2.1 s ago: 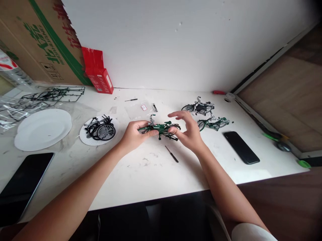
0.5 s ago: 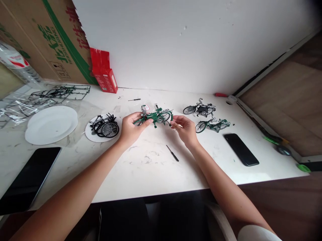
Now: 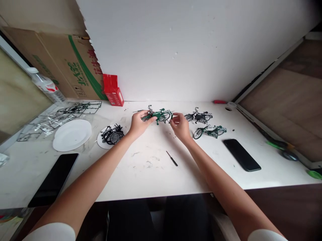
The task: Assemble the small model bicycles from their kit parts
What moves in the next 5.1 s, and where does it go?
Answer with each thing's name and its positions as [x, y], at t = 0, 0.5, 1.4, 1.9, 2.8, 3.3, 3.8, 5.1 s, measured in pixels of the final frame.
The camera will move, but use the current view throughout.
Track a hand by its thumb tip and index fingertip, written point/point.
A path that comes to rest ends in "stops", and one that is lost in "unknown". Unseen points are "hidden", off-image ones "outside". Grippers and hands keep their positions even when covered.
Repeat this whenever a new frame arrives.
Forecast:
green model bicycle: [158, 115] [161, 104] [163, 98] [162, 98] stops
miniature black bicycle pump: [158, 117] [158, 117] [158, 117] [158, 117] [158, 117] [163, 122] [166, 123] [163, 121]
left hand: [157, 117]/[154, 114] [161, 106]/[157, 102] [161, 100]/[158, 95] [160, 106]/[155, 95] [151, 126]/[152, 121] [155, 134]/[157, 128] [153, 135]/[154, 129] [199, 119]/[193, 115]
right hand: [170, 120]/[172, 115] [173, 108]/[170, 104] [171, 105]/[171, 102] [170, 106]/[174, 100] [161, 116]/[157, 114] [164, 126]/[161, 123] [164, 126]/[165, 124] [165, 125]/[164, 121]

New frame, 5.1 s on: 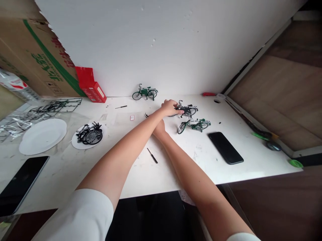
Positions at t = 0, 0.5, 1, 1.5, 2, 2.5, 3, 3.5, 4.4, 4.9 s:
black model bicycle: [184, 110] [183, 107] [143, 99] [130, 120] [128, 126] [127, 127] [126, 126] [118, 122] stops
miniature black bicycle pump: [147, 116] [148, 113] [151, 114] [155, 107] [149, 114] [150, 114] [152, 111] [150, 110] stops
left hand: [183, 112]/[177, 109] [184, 107]/[177, 107] [145, 98]/[142, 97] [125, 122]/[127, 117] [126, 128]/[127, 122] [128, 134]/[130, 124] [128, 131]/[129, 130] [123, 125]/[123, 124] [125, 127]/[126, 126] [125, 127]/[126, 126]
right hand: [149, 120]/[148, 117] [148, 120]/[147, 115] [151, 117]/[149, 115] [150, 108]/[149, 113] [136, 119]/[144, 119] [134, 119]/[145, 119] [147, 114]/[144, 116] [144, 113]/[143, 117] stops

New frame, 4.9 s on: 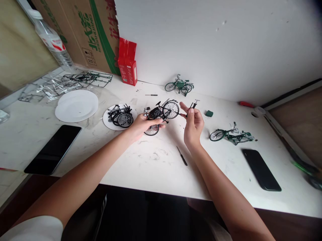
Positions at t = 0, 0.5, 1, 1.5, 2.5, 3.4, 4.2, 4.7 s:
black model bicycle: [157, 113] [158, 113] [158, 114] [158, 114] [163, 119] [166, 121] [163, 118] [162, 118]
miniature black bicycle pump: [194, 106] [197, 105] [193, 106] [192, 106] [187, 109] [191, 112] [192, 107] [183, 111]
left hand: [165, 120]/[163, 118] [165, 120]/[163, 119] [166, 121]/[164, 120] [166, 121]/[164, 119] [169, 129]/[166, 122] [160, 111]/[151, 119] [179, 109]/[175, 109] unknown
right hand: [193, 108]/[186, 113] [195, 107]/[188, 111] [192, 108]/[186, 112] [191, 108]/[185, 112] [184, 110]/[180, 113] [186, 111]/[184, 113] [189, 109]/[186, 110] [179, 111]/[178, 116]

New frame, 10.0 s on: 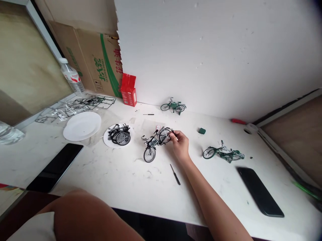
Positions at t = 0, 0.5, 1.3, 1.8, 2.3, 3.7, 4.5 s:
black model bicycle: [156, 140] [156, 140] [175, 122] [165, 123] [161, 121] stops
miniature black bicycle pump: [175, 135] [175, 134] [195, 128] [187, 133] [183, 133] [185, 131] [180, 131]
right hand: [170, 132]/[170, 134] [170, 132]/[170, 134] [192, 127]/[189, 132] [181, 128]/[181, 132] [179, 129]/[180, 128] [179, 127]/[179, 129] [175, 130]/[177, 129]

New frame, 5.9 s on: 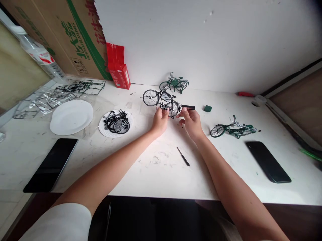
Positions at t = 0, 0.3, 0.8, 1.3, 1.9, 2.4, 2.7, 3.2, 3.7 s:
black model bicycle: [164, 100] [164, 99] [166, 99] [167, 99] [168, 98] [168, 98] stops
miniature black bicycle pump: [189, 108] [185, 111] [185, 109] [183, 111] [185, 110] stops
left hand: [169, 107]/[167, 112] [169, 107]/[167, 112] [171, 107]/[168, 113] [172, 107]/[170, 113] [178, 112]/[172, 112] [176, 109]/[173, 112] [176, 110]/[173, 112] stops
right hand: [183, 107]/[182, 112] [179, 111]/[179, 111] [178, 111]/[179, 110] [179, 113]/[179, 111] [181, 112]/[180, 112] [181, 111]/[182, 113] [182, 112]/[180, 112] stops

